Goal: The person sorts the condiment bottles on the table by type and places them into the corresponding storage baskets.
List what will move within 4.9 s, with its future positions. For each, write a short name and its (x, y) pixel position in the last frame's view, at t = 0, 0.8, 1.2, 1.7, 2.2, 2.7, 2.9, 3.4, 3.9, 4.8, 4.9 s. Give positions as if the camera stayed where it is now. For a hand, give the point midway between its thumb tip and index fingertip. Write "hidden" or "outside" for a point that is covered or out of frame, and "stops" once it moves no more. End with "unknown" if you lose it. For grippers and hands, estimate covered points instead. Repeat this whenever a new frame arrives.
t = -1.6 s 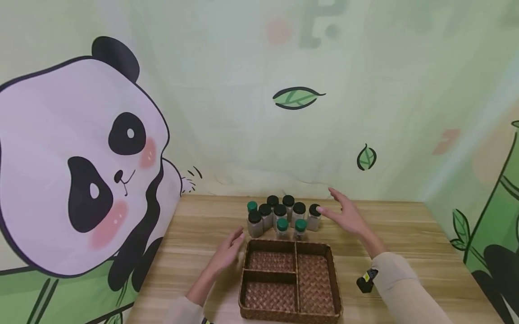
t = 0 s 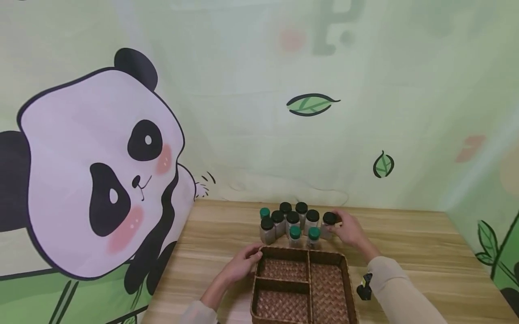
black-capped spice jar: (328, 225) (341, 224) (337, 238) (322, 258) (318, 266) stops
right hand: (320, 217) (334, 215) (331, 226) (314, 245) (309, 253) (309, 254) (308, 254) (316, 243) (315, 225) (305, 225) (307, 224)

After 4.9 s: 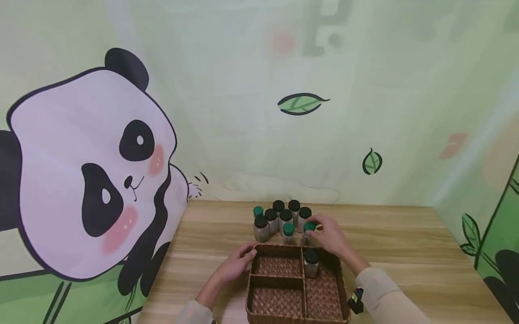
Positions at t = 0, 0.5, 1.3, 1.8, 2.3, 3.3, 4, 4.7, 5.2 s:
small green-capped bottle: (308, 234) (302, 233) (292, 260) stops
black-capped spice jar: (304, 216) (304, 216) (304, 216) (304, 216) (304, 216) (304, 216) (304, 221) (305, 225) (306, 228)
right hand: (300, 221) (294, 221) (285, 245) (286, 246) (286, 247) (290, 233) (295, 206) (296, 213) (299, 216)

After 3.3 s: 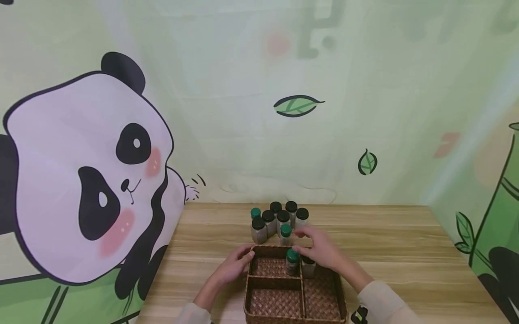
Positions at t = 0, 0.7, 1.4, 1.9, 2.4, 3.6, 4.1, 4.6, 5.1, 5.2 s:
black-capped spice jar: (302, 219) (301, 221) (302, 226) (304, 228) (311, 226) (326, 254) (324, 263) stops
right hand: (288, 234) (292, 207) (293, 214) (296, 217) (304, 214) (317, 241) (314, 249) stops

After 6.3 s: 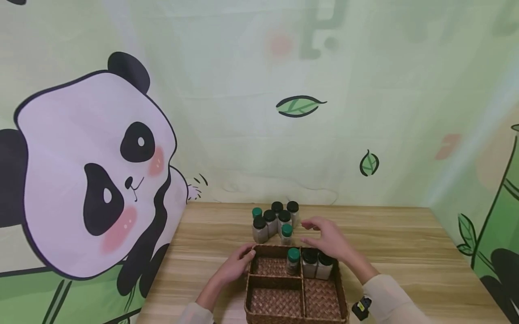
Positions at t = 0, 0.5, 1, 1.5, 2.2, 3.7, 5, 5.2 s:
small green-capped bottle: (286, 235) (286, 234) (286, 235) (287, 235) (281, 232) (277, 261) stops
right hand: (295, 226) (281, 222) (279, 225) (280, 225) (277, 222) (272, 247) (275, 240) (280, 231)

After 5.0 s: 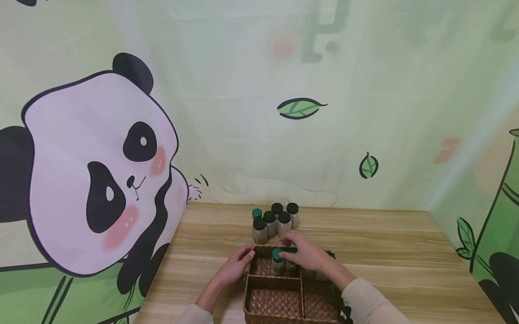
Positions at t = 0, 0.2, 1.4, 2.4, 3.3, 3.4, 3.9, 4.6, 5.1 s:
black-capped spice jar: (284, 223) (284, 223) (284, 223) (284, 225) (284, 227) (285, 228) (286, 234) (287, 234) (289, 228)
right hand: (274, 241) (279, 232) (291, 220) (280, 213) (276, 216) (277, 217) (280, 222) (281, 224) (287, 215)

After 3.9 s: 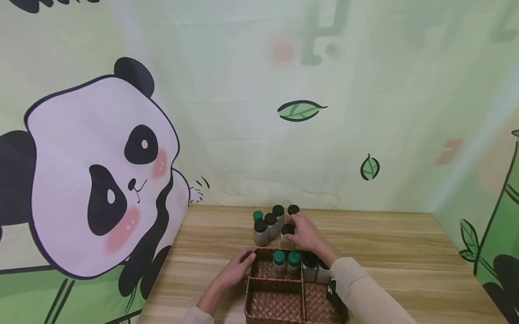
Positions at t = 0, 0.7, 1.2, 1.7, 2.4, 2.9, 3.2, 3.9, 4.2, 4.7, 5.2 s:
black-capped spice jar: (287, 236) (288, 236) (290, 230) (304, 223) (316, 235) (316, 270) (313, 281) (312, 285) stops
right hand: (281, 224) (283, 226) (288, 217) (301, 209) (310, 222) (309, 256) (305, 267) (303, 271) (302, 271) (303, 269) (298, 253)

